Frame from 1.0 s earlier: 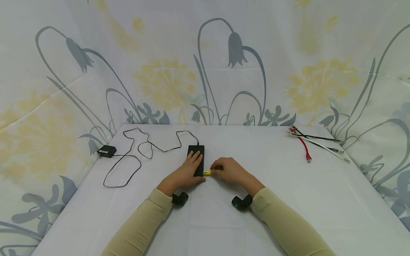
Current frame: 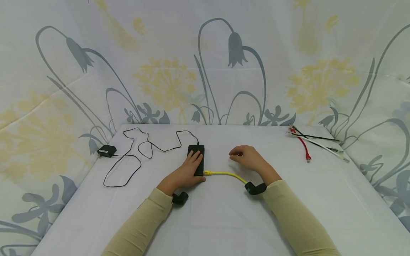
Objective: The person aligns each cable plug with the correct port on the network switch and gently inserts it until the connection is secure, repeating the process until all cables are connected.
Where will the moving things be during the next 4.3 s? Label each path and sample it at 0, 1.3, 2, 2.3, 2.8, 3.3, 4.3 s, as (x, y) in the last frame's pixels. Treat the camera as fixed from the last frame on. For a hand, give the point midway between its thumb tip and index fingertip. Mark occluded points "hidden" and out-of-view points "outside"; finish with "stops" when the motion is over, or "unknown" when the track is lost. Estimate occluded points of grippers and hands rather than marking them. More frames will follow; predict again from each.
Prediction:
right hand: (231, 156) (260, 145) (274, 141) (278, 138) (286, 138) (291, 142) (300, 153)

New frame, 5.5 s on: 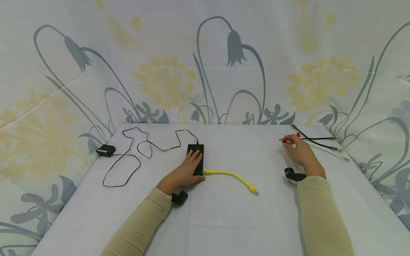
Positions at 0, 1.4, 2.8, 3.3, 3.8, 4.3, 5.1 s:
red ethernet cable: (291, 141) (300, 137) (260, 132) (250, 135) (241, 140) (233, 144) (225, 152)
right hand: (284, 141) (306, 121) (258, 132) (247, 135) (238, 141) (232, 146) (224, 154)

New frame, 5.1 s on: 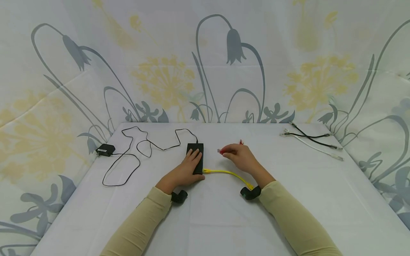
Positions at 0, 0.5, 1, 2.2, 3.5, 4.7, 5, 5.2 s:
red ethernet cable: (224, 151) (223, 154) (222, 156) (218, 162) (234, 159) (236, 162) stops
right hand: (223, 153) (219, 157) (216, 160) (211, 165) stops

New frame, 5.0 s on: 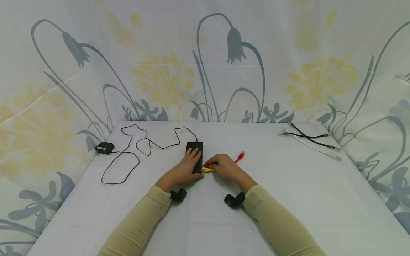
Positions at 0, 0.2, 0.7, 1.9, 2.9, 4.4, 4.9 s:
red ethernet cable: (235, 161) (235, 161) (235, 162) (234, 161) (234, 161) (225, 165) (225, 165)
right hand: (209, 165) (209, 165) (208, 165) (207, 164) (208, 164) (223, 151) (234, 146)

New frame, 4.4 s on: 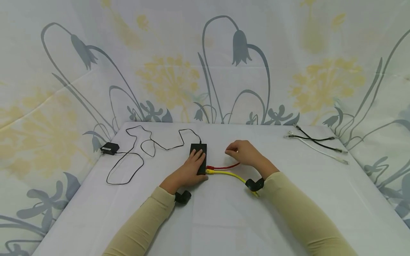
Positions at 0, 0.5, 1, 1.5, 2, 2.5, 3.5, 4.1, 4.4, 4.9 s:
right hand: (227, 153) (238, 148) (248, 144) (256, 141) (264, 137) (273, 136) (285, 139) (288, 138) (292, 138) (292, 139)

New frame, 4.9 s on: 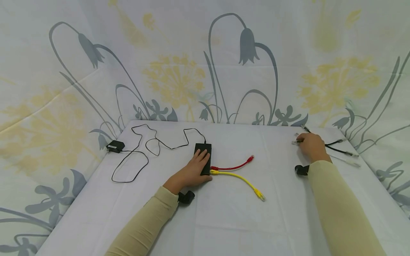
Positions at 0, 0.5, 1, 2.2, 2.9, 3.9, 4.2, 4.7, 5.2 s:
black ethernet cable: (326, 144) (325, 144) (320, 140) (308, 143) (293, 141) (286, 151) (285, 152) (279, 153) (274, 153)
right hand: (299, 141) (296, 137) (292, 133) (277, 132) (267, 127) (259, 135) (255, 137) (248, 142) (241, 144)

